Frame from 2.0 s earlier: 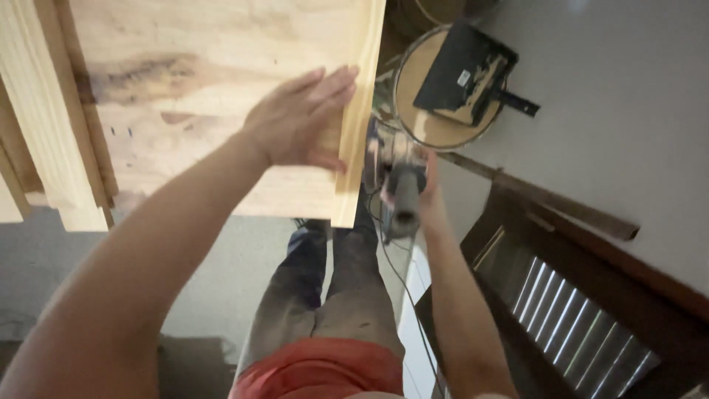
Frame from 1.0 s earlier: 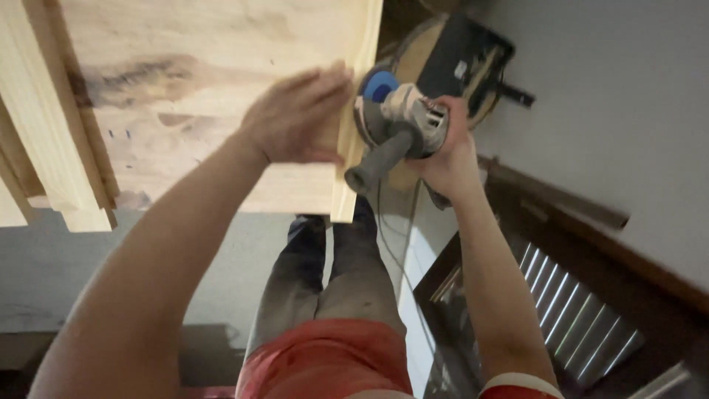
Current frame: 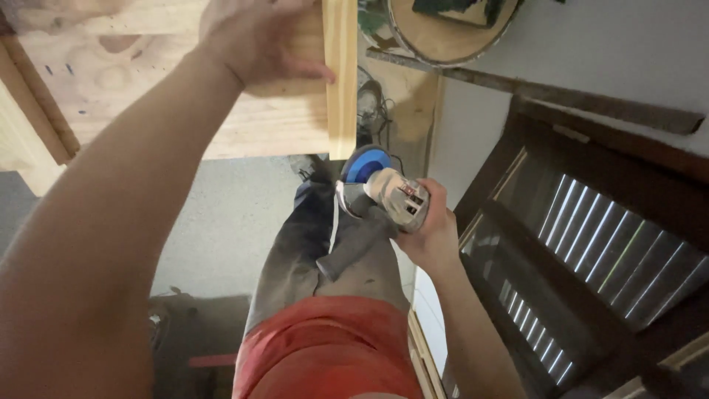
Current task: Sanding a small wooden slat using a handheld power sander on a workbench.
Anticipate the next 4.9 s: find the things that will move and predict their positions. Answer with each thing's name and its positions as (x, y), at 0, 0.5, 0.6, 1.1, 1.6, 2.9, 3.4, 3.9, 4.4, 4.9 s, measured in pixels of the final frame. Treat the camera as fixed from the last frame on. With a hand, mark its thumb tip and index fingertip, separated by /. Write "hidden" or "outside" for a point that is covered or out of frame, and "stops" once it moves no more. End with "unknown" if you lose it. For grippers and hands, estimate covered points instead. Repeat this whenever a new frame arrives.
angle grinder with blue sanding disc: (390, 197) (398, 76) (402, 29) outside (408, 50) (426, 216) (410, 202) (392, 204) (388, 139) outside
light pine wooden slat: (340, 39) outside outside outside outside (309, 15) (328, 10) (333, 38) (326, 6) outside
left hand: (334, 87)/outside (335, 86)/outside (331, 87)/outside (322, 78)/outside (333, 86)/outside (316, 49)/outside (324, 103)/outside (330, 100)/outside (329, 104)/outside (324, 86)/outside
right hand: (386, 225)/(419, 185) (387, 114)/(427, 62) (404, 80)/(436, 10) outside (405, 65)/(425, 6) (414, 234)/(441, 200) (396, 224)/(422, 182) (379, 228)/(400, 186) (381, 163)/(406, 117) outside

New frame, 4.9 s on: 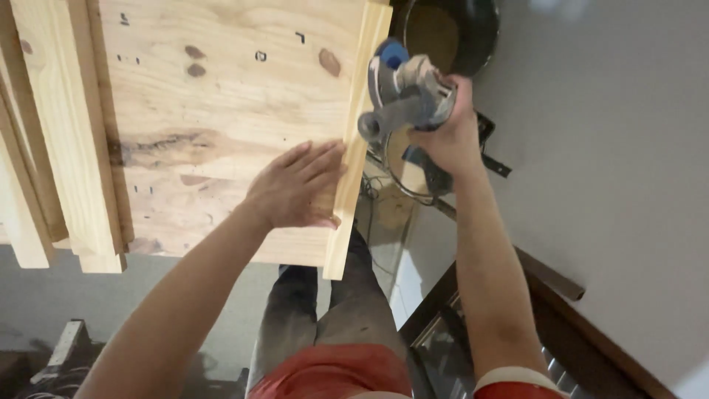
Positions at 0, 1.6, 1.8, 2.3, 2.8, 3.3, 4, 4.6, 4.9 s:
angle grinder with blue sanding disc: (419, 94) (365, 318) (368, 302) (394, 210) (443, 47) (438, 200) (376, 199) (433, 177) (440, 170)
light pine wooden slat: (354, 150) hidden (348, 195) (353, 162) (357, 140) (336, 191) (312, 198) stops
right hand: (413, 132)/(442, 85) (354, 342)/(388, 314) (357, 327)/(387, 298) (386, 241)/(413, 204) (411, 73)/(451, 10) (446, 179)/(448, 170) (402, 184)/(375, 181) (435, 193)/(425, 158) (442, 194)/(438, 149)

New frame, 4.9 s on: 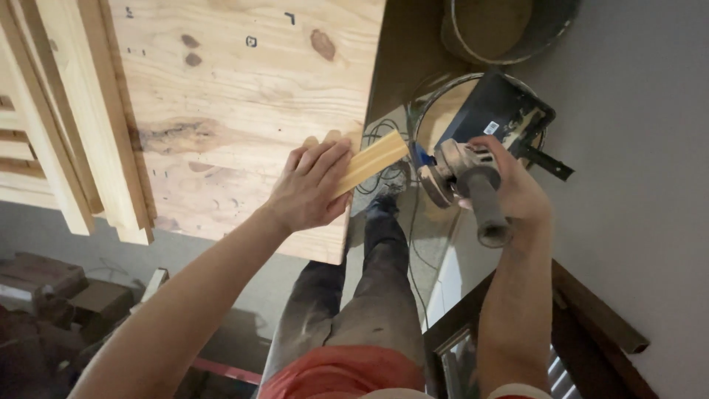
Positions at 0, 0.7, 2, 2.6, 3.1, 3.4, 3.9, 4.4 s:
angle grinder with blue sanding disc: (463, 172) (397, 209) (393, 229) (447, 230) (438, 253) (437, 250) (380, 263) (398, 262)
light pine wooden slat: (310, 199) (316, 196) (287, 185) (281, 168) (316, 146) stops
left hand: (352, 192)/(354, 154) (351, 195)/(354, 156) (356, 207)/(372, 170) (363, 196)/(379, 169) (341, 211)/(358, 182) (346, 214)/(357, 181) (354, 211)/(359, 183) (351, 210)/(366, 180)
right hand: (461, 201)/(464, 147) (383, 218)/(390, 195) (427, 221)/(404, 186) (440, 225)/(433, 195) (435, 278)/(442, 234) (429, 272)/(443, 234) (396, 250)/(378, 234) (418, 243)/(409, 254)

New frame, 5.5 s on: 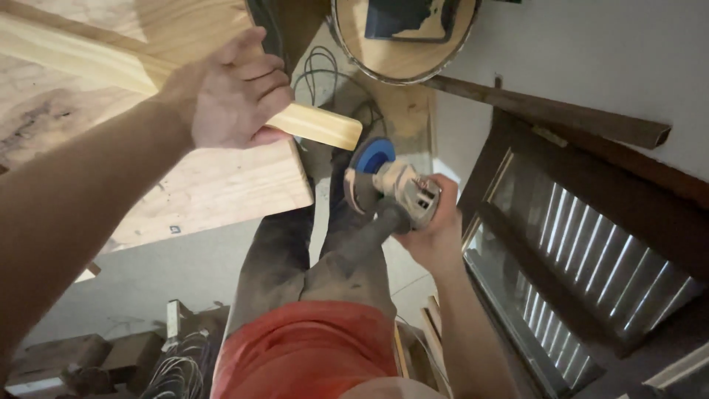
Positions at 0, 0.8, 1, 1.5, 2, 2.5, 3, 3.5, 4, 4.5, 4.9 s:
angle grinder with blue sanding disc: (399, 191) (389, 188) (393, 175) (386, 232) (406, 161) (381, 214) (374, 243) (442, 264) (452, 238) (356, 200) (364, 186)
light pine wooden slat: (150, 75) (164, 77) (157, 77) (151, 109) (158, 95) (164, 104) (161, 111) (157, 118) (154, 125) (135, 126) (238, 153)
left hand: (289, 135)/(276, 95) (297, 135)/(282, 90) (293, 136)/(284, 92) (289, 140)/(275, 122) (300, 132)/(275, 99) (297, 135)/(280, 90) unknown
right hand: (385, 222)/(428, 183) (371, 220)/(419, 183) (375, 211)/(420, 170) (374, 264)/(412, 229) (402, 207)/(438, 156) (384, 255)/(412, 209) (369, 280)/(397, 240) (438, 307)/(469, 253) (483, 221)/(452, 228) (353, 207)/(365, 186) (345, 204)/(370, 176)

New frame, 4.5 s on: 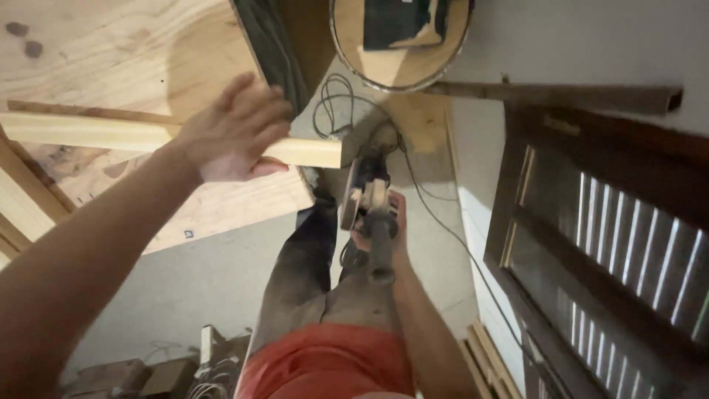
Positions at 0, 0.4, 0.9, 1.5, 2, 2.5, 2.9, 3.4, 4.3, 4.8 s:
angle grinder with blue sanding disc: (373, 208) (380, 194) (348, 151) (409, 115) (383, 147) (363, 151) (418, 146) (423, 165) (394, 215) (406, 222)
light pine wooden slat: (168, 139) (254, 159) (268, 149) (254, 146) (260, 147) (267, 147) (220, 147) (213, 124) (237, 122) (213, 119)
left hand: (284, 170)/(285, 119) (324, 144)/(301, 112) (294, 123)/(296, 111) (316, 132)/(294, 105) (297, 120)/(293, 106) (306, 129)/(293, 102) (315, 148)/(314, 118) (315, 168)/(307, 149) (327, 173)/(307, 147) (311, 175)/(300, 143)
right hand: (370, 215)/(382, 195) (362, 212)/(387, 185) (359, 142)/(346, 130) (397, 156)/(401, 90) (393, 109)/(354, 137) (347, 151)/(348, 131) (407, 182)/(416, 119) (428, 196)/(417, 148) (399, 199)/(388, 197) (391, 253)/(427, 211)

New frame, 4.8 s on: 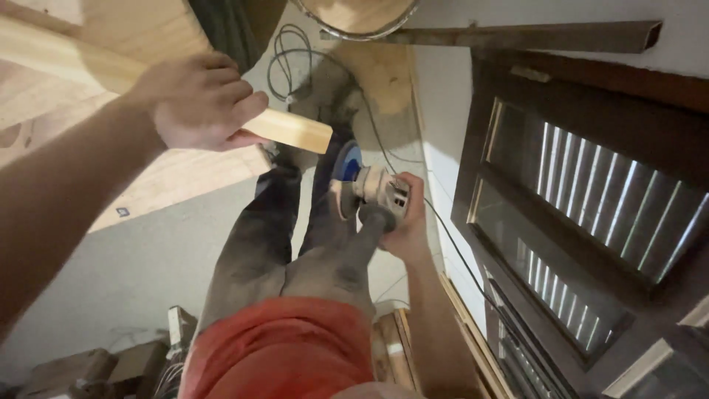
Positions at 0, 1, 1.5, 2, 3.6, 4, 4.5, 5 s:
angle grinder with blue sanding disc: (374, 191) (359, 210) (365, 153) (356, 178) (362, 146) (285, 221) (308, 191) (257, 29)
light pine wooden slat: (127, 78) (106, 76) (94, 65) (84, 68) outside outside outside outside
light pine wooden slat: outside outside outside outside outside outside outside (67, 46)
left hand: (263, 144)/(246, 106) (256, 108)/(241, 97) (261, 96)/(236, 83) (264, 101)/(239, 83) outside outside outside (93, 106)/(43, 61)
right hand: (360, 224)/(396, 178) (346, 242)/(385, 207) (354, 196)/(391, 146) (348, 215)/(386, 168) (345, 183)/(359, 163) (257, 244)/(280, 223) (281, 211)/(293, 196) (258, 105)/outside

